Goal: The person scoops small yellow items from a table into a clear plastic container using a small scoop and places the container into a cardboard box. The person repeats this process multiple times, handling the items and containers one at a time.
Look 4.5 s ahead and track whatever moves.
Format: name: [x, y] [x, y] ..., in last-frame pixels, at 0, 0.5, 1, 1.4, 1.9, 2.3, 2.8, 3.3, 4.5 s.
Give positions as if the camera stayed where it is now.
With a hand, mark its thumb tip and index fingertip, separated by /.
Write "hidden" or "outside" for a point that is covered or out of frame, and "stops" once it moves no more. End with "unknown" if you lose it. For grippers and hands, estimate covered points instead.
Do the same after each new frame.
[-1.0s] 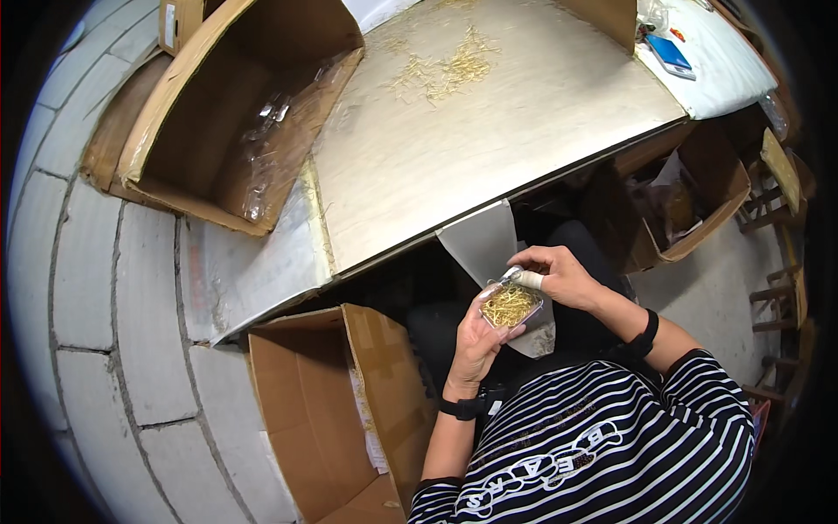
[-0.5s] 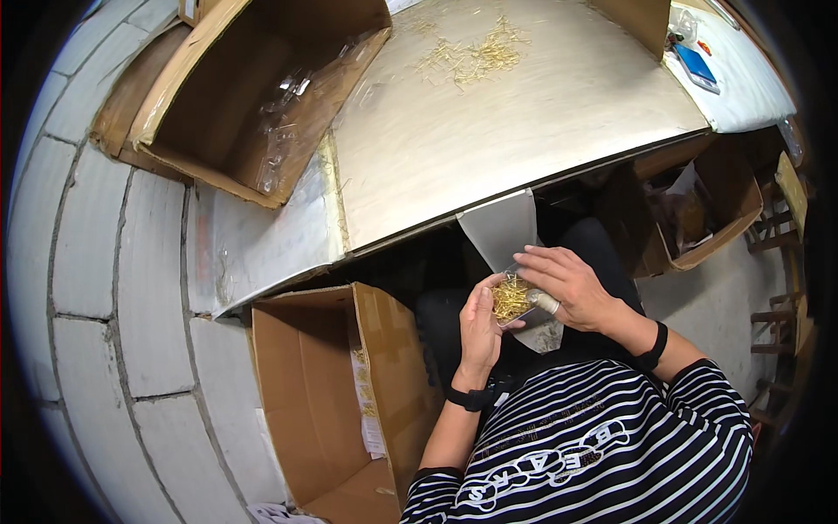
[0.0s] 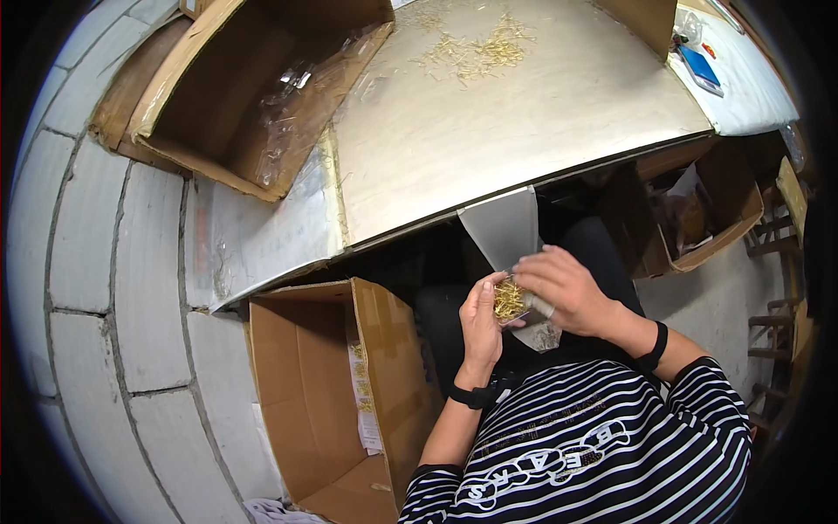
clear plastic container of gold clips: [511, 300] [524, 303] [503, 300] [506, 298] [504, 299] [500, 293] [503, 293] [522, 303] [286, 364]
left hand: [485, 283]/[504, 275] [495, 283]/[513, 278] [480, 282]/[497, 274] [478, 281]/[493, 277] [493, 284]/[496, 276] [479, 281]/[485, 274] [487, 283]/[488, 274] [510, 287]/[511, 277] [265, 371]/[276, 357]
right hand: [536, 301]/[518, 276] [522, 271]/[518, 265] [529, 302]/[506, 279] [538, 314]/[523, 263] [525, 295]/[516, 268] [539, 291]/[540, 279] [539, 289]/[538, 282] [532, 271]/[537, 265] [522, 234]/[502, 214]

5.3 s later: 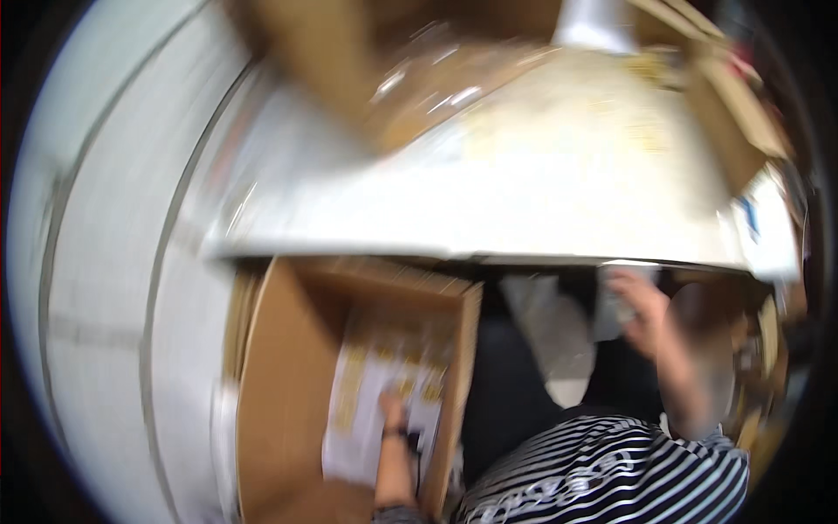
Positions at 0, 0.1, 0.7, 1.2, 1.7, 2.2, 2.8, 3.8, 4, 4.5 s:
clear plastic container: hidden hidden hidden hidden [550, 231] [568, 358] [581, 346] [590, 347] [588, 354] [595, 371]
bunch of gold paper clips: [644, 135] [644, 135] [613, 125] [647, 181] [626, 209] [614, 223] [590, 345] [583, 350] [582, 354] [609, 372]
left hand: [393, 392]/[395, 389] [392, 391]/[390, 386] [373, 254]/[376, 252] [411, 165]/[390, 168] [547, 244]/[531, 216] [557, 330]/[565, 332] [566, 326]/[579, 327] [560, 329]/[572, 329] [562, 335]/[573, 337] [589, 351]/[592, 350]
right hand: [624, 307]/[611, 282] [623, 297]/[611, 271] [606, 136]/[607, 116] [631, 175]/[631, 149] [605, 183]/[600, 155] [607, 218]/[598, 186] [649, 323]/[647, 306] [623, 333]/[616, 309] [633, 347]/[625, 332] [610, 355]/[600, 336]

